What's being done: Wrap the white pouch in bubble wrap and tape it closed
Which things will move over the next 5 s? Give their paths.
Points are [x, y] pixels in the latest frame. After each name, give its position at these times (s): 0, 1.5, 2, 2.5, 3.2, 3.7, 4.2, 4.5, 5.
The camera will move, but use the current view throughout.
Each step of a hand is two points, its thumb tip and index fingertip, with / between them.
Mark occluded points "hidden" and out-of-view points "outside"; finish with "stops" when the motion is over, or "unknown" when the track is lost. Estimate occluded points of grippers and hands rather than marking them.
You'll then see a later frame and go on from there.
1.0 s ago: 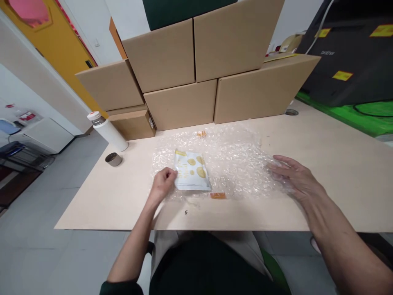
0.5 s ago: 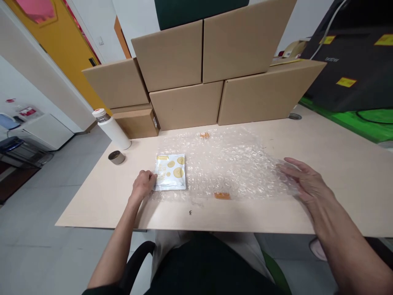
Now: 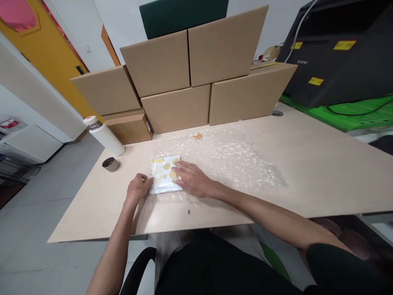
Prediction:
white pouch with yellow spots: [166, 175] [197, 165] [233, 152] [229, 151] [228, 177] [205, 154] stops
bubble wrap sheet with orange tape: [212, 166] [216, 156] [234, 148] [230, 147] [235, 184] [209, 159] stops
left hand: [153, 178]/[147, 180] [183, 159]/[176, 155] [247, 157]/[245, 153] [242, 159]/[238, 150] [204, 165]/[211, 148] [200, 151]/[190, 146] [204, 162]/[197, 144] [203, 172]/[197, 145] [201, 170]/[198, 145]
right hand: [176, 181]/[173, 170] [202, 159]/[200, 164] [250, 148]/[244, 153] [236, 144]/[238, 145] [249, 173]/[233, 161] [213, 147]/[217, 138] [209, 163]/[209, 141] [215, 170]/[209, 142] [216, 168]/[208, 142]

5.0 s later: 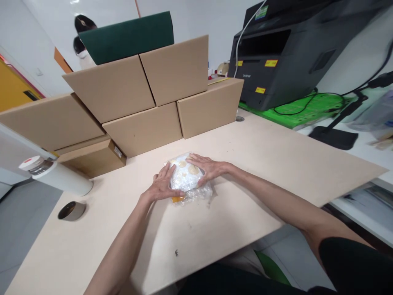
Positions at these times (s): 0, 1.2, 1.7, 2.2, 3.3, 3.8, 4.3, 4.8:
white pouch with yellow spots: [185, 174] [186, 172] [165, 176] hidden [189, 194] [184, 195] [150, 194] [146, 204]
bubble wrap sheet with orange tape: [189, 179] [189, 175] [178, 168] [192, 188] [197, 181] [197, 181] [197, 181] [194, 183]
left hand: [183, 194]/[175, 166] [187, 190]/[185, 175] [153, 181]/[160, 173] unknown
right hand: [197, 189]/[185, 160] [201, 159]/[201, 152] [209, 153]/[207, 151] [200, 167]/[208, 146] [226, 157]/[234, 141] unknown

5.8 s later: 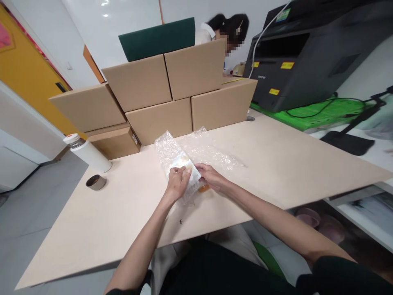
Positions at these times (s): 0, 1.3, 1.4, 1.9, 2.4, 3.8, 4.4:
white pouch with yellow spots: [183, 170] [207, 154] [207, 153] [213, 170] [198, 169] [195, 164] [196, 166]
bubble wrap sheet with orange tape: [194, 162] [210, 151] [210, 151] [213, 169] [201, 174] [198, 171] [199, 171]
left hand: [188, 170]/[188, 171] [225, 157]/[227, 159] [225, 159]/[227, 160] [209, 161]/[208, 152] [187, 165]/[183, 158] [197, 178]/[189, 157] [196, 185]/[189, 158]
right hand: [192, 170]/[189, 169] [233, 148]/[229, 148] [229, 145]/[227, 147] [208, 156]/[211, 157] [201, 154]/[204, 157] [201, 180]/[195, 158] [192, 168]/[191, 154]

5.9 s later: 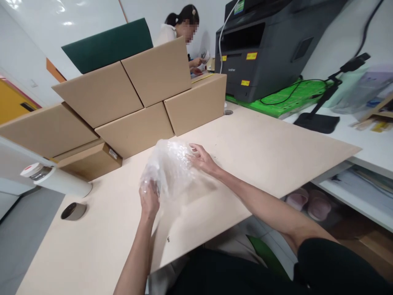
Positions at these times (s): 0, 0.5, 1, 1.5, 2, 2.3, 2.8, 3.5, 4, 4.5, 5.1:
white pouch with yellow spots: hidden [153, 181] [169, 181] [170, 186] [170, 188] [172, 188] [147, 195] [143, 197] [146, 193] [169, 178] [176, 172]
bubble wrap sheet with orange tape: [170, 170] [168, 165] [184, 172] [187, 167] [176, 175] [183, 173] [183, 173] [184, 175] [172, 177] [181, 168] [187, 163]
right hand: [188, 156]/[188, 146] [196, 147]/[198, 141] [189, 159]/[187, 160] [202, 146]/[198, 144] [206, 144]/[203, 141] [206, 145]/[203, 142] [207, 146]/[206, 144] [201, 144]/[197, 139] [147, 187]/[143, 192] [181, 170]/[176, 168] [175, 159]/[173, 169]

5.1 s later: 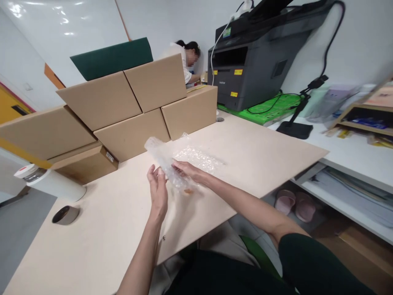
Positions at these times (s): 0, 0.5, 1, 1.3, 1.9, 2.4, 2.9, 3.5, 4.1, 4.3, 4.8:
white pouch with yellow spots: [172, 173] [189, 161] [195, 174] [187, 189] [172, 174] [173, 173] [175, 174] [174, 176] [173, 170] [173, 171] [163, 183]
bubble wrap sheet with orange tape: [182, 164] [191, 157] [193, 175] [193, 195] [176, 179] [177, 179] [178, 180] [178, 180] [178, 174] [177, 175] [171, 176]
left hand: [160, 170]/[156, 166] [205, 164]/[206, 163] [186, 167]/[185, 159] [151, 175]/[167, 165] [160, 174]/[155, 167] [174, 178]/[164, 166] [176, 183]/[168, 166] [176, 181]/[168, 166] [179, 186]/[179, 176] [182, 190]/[179, 178] [156, 178]/[158, 173]
right hand: [171, 160]/[169, 170] [207, 148]/[206, 149] [189, 168]/[190, 166] [190, 174]/[185, 169] [177, 163]/[177, 154] [170, 171]/[169, 161] unknown

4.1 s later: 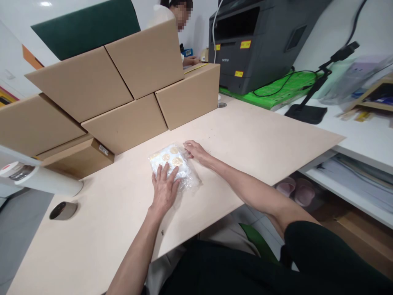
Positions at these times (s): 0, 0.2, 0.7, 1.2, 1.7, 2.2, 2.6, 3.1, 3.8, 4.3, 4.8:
white pouch with yellow spots: [170, 163] [170, 164] [158, 179] [142, 174] [168, 182] [168, 182] [169, 185] [139, 181] [135, 204] [133, 208] [137, 200]
bubble wrap sheet with orange tape: [176, 167] [175, 168] [167, 170] [158, 164] [182, 173] [183, 175] [188, 174] [186, 173] [183, 174] [181, 177] [174, 180]
left hand: [177, 179]/[177, 169] [180, 183]/[177, 171] [150, 173]/[153, 168] [132, 184]/[126, 177] [133, 201]/[132, 203] [130, 217]/[124, 213] [152, 195]/[152, 202] [119, 187]/[119, 191] [118, 218]/[119, 225] [119, 223]/[112, 216] [134, 198]/[132, 187]
right hand: [184, 145]/[183, 144] [184, 149]/[184, 145] [179, 150]/[180, 146] [192, 140]/[193, 139] [205, 128]/[208, 128] [203, 134]/[203, 128] [211, 134]/[210, 127] [211, 139]/[208, 134] [205, 139]/[207, 134] [155, 187]/[155, 184] [146, 206]/[145, 202]

